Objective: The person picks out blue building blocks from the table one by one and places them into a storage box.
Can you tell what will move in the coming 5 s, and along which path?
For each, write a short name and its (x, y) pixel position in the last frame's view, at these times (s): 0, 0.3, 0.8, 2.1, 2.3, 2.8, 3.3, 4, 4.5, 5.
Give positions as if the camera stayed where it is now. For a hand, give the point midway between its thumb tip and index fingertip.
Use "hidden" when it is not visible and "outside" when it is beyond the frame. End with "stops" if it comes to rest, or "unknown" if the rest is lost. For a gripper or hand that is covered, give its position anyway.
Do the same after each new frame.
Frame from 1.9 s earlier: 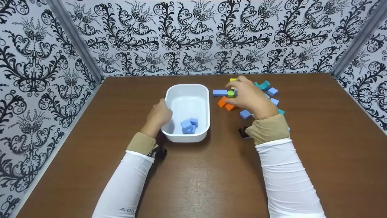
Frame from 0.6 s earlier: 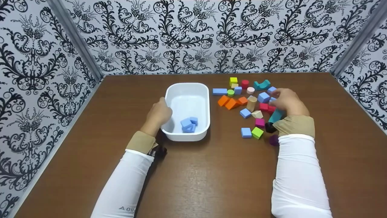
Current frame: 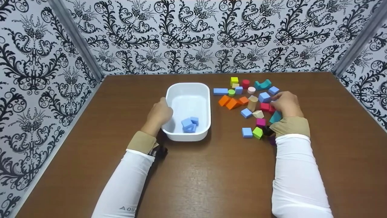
flat light blue square block: (275, 100) (275, 100) (276, 96) (238, 87) (225, 92) (203, 105) (195, 114) (193, 113) (192, 117) (193, 117)
light blue cube block: (187, 124) (187, 124) (187, 124) (187, 124) (187, 124) (187, 124) (187, 124) (187, 124) (175, 125) (173, 124)
flat light blue square block: (190, 128) (190, 128) (190, 128) (190, 128) (190, 128) (190, 128) (190, 128) (190, 128) (183, 127) (182, 127)
flat light blue square block: (195, 121) (195, 121) (195, 121) (195, 121) (195, 121) (195, 121) (195, 121) (193, 125) (191, 128) (192, 128)
right hand: (273, 103) (275, 103) (277, 97) (232, 91) (220, 95) (198, 109) (192, 120) (191, 117) (192, 121) (191, 117)

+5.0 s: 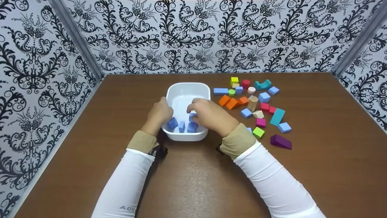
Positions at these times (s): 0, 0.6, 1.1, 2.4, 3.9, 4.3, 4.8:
flat light blue square block: (246, 113) (246, 113) (246, 113) (242, 113) (224, 102) (213, 105) (199, 115)
right hand: (191, 117) (216, 98) (236, 103) (246, 115) (225, 104) (213, 107) (197, 119)

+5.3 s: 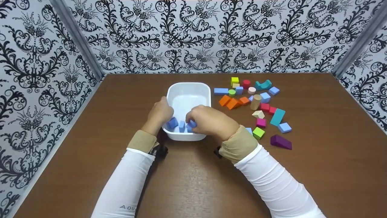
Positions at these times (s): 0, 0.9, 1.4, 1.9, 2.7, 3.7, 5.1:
flat light blue square block: (249, 131) (249, 131) (249, 131) (249, 131) (249, 131) (249, 131) (240, 127)
right hand: (190, 128) (190, 129) (190, 128) (190, 128) (204, 107) (234, 121) (240, 130)

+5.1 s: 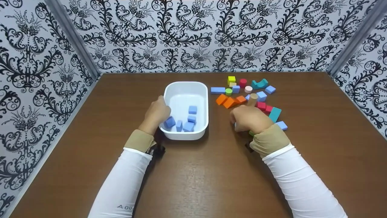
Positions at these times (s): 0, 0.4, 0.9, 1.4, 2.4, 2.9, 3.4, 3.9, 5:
flat light blue square block: (236, 126) (231, 114) (218, 112) (195, 116) (192, 121) (191, 121) (194, 123) (198, 124) (198, 124)
right hand: (237, 129) (229, 117) (214, 115) (191, 120) (189, 125) (188, 125) (189, 120) (196, 113) (258, 89)

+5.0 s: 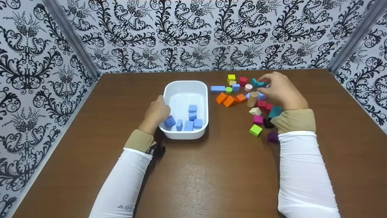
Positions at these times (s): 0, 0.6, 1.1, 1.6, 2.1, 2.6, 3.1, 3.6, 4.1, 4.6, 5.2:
light blue cube block: (262, 96) (261, 94) (261, 94) (261, 94) (264, 91) (262, 85) (247, 82) (225, 90) (201, 107) (192, 119) (191, 120)
right hand: (258, 87) (259, 97) (259, 96) (260, 96) (264, 91) (261, 85) (244, 84) (222, 92) (199, 110) (189, 122) (189, 123)

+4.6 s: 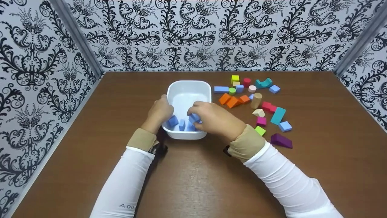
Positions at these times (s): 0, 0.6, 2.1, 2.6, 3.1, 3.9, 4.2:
right hand: (192, 122) (192, 124) (191, 124) (196, 114) (232, 91) (289, 118) (285, 126)

